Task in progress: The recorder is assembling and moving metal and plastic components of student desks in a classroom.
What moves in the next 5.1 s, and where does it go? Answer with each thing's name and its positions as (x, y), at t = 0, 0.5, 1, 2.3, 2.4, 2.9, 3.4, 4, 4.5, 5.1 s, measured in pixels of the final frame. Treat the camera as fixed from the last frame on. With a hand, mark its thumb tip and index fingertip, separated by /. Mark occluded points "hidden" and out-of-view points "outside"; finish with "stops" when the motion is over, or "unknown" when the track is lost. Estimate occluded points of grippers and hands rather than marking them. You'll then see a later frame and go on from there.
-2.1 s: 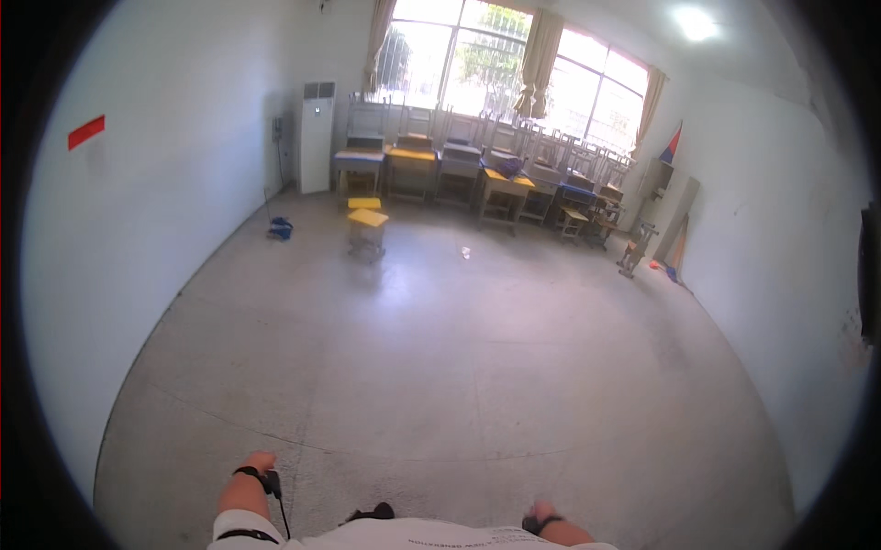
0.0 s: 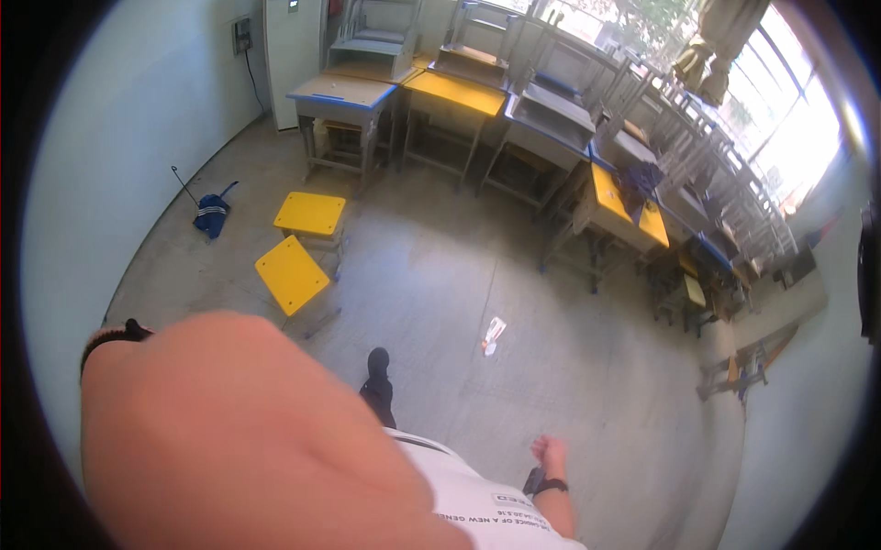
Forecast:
gray metal student desk with blue-edged wooden top: (557, 99) (557, 99) (557, 99) (558, 84) (557, 83) (546, 78) (527, 92) (508, 80) (506, 72) (509, 69)
left hand: outside/(378, 532) (411, 92)/(413, 95) (365, 105)/(354, 105) (451, 117)/(443, 128) (451, 121)/(444, 132) (450, 212)/(446, 222) (505, 317)/(502, 326) (556, 320)/(553, 322) (596, 303)/(594, 303) (615, 262)/(611, 263)
right hand: (544, 439)/(538, 440) (508, 420)/(501, 423) (566, 227)/(563, 225) (597, 61)/(593, 59) (596, 61)/(593, 60) (593, 52)/(591, 52) (576, 37)/(572, 36) (563, 21)/(563, 23) (554, 11)/(553, 12) outside

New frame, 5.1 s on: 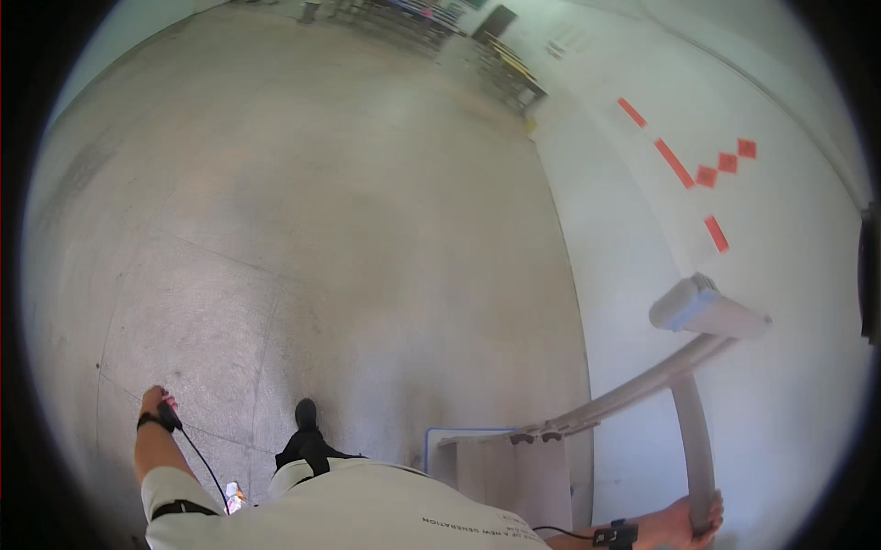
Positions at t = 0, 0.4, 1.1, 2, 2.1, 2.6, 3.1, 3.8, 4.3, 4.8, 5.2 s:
gray metal student desk with blue-edged wooden top: (544, 474) (548, 463) (602, 464) (649, 414) (651, 409) (638, 392) (642, 387) (638, 388) (640, 376) (637, 330) (626, 281)
left hand: (138, 383)/(143, 386) (125, 368)/(129, 369) (195, 491)/(197, 490) (379, 502)/(376, 500) (397, 496)/(394, 495) (444, 444)/(437, 444) (444, 505)/(438, 504) (471, 503)/(464, 501) (480, 531)/(470, 528) (404, 417)/(400, 420) (466, 286)/(451, 289)
right hand: (714, 519)/(709, 517) (707, 511)/(701, 510) (712, 482)/(707, 483) (713, 424)/(711, 421) (712, 417)/(711, 414) (692, 407)/(691, 405) (693, 393)/(692, 391) (692, 402)/(692, 399) (690, 384)/(691, 381) (693, 349)/(694, 343) (684, 302)/(683, 297)

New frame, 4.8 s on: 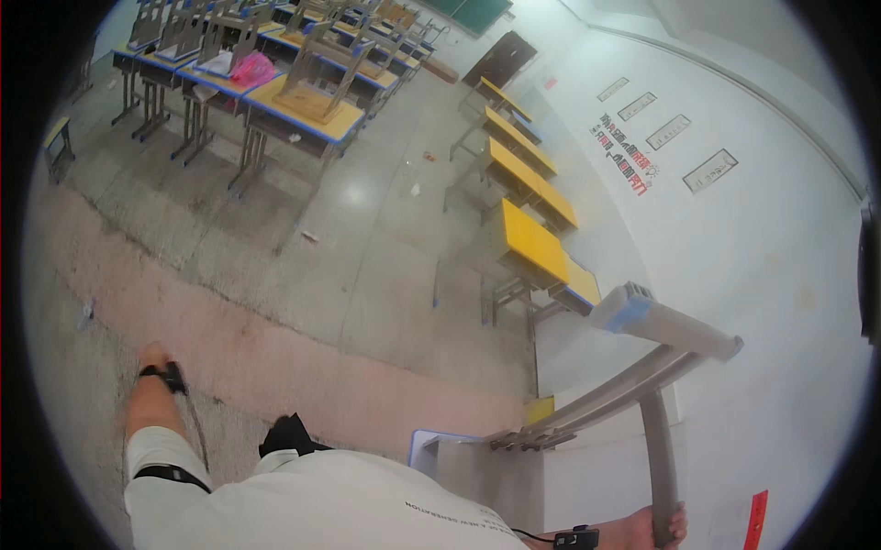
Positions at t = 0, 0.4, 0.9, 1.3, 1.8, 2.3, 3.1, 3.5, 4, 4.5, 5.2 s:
gray metal student desk with blue-edged wooden top: (520, 474) (532, 372) (510, 247) (503, 184) (495, 137) (481, 107) (480, 90) (480, 77) (485, 69) (486, 80) (494, 86)
left hand: (164, 358)/(160, 357) (282, 294)/(274, 295) (301, 215)/(301, 218) (361, 156)/(360, 158) (379, 122)/(379, 124) (410, 103)/(410, 105) (429, 86)/(429, 87) (476, 68)/(480, 67) (498, 67)/(502, 64) (501, 74)/(505, 71) (488, 89)/(489, 88)
right hand: (674, 548)/(679, 534) (675, 431)/(673, 417) (637, 250)/(635, 251) (606, 176)/(604, 178) (568, 124)/(567, 126) (537, 88)/(538, 89) (518, 75)/(518, 76) (506, 67)/(506, 68) (502, 66)/(502, 64) (516, 73)/(514, 73) (506, 74)/(506, 74)

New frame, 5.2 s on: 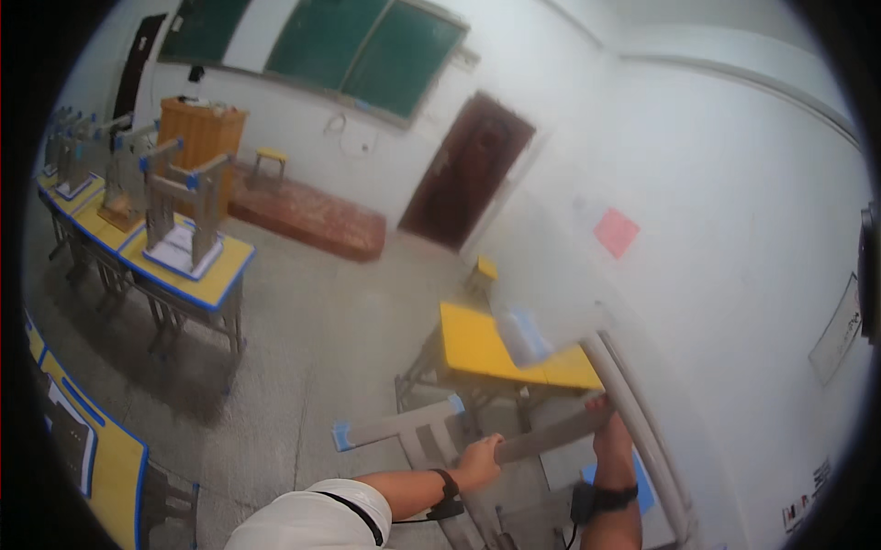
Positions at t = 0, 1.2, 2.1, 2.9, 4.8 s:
gray metal student desk with blue-edged wooden top: (540, 516) (547, 524) (529, 537) (522, 539) (544, 489)
left hand: (496, 460)/(501, 441) (510, 515)/(507, 510) (484, 538)/(482, 534) (488, 541)/(484, 536) (496, 535)/(501, 526)
right hand: (613, 391)/(609, 391) (506, 445)/(508, 444) (490, 476)/(490, 477) (484, 479)/(487, 480) (442, 515)/(449, 516)

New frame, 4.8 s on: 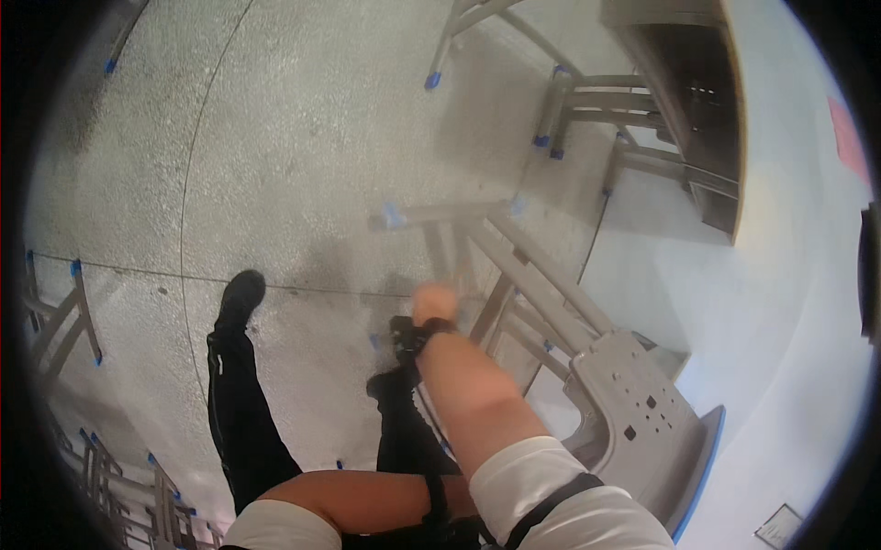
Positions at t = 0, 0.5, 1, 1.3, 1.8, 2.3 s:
gray metal student desk with blue-edged wooden top: (606, 406) (538, 487) (554, 463) (550, 449) (536, 449) (574, 480)
left hand: (496, 478)/(511, 458) (513, 463)/(524, 447) (478, 448)/(477, 434) (449, 402)/(446, 392) (446, 393)/(447, 371) (376, 464)/(390, 439)
right hand: (404, 303)/(414, 306) (320, 403)/(317, 380) (649, 510)/(635, 491) (682, 460)/(650, 439) (648, 422)/(587, 377) (613, 301)/(551, 273)

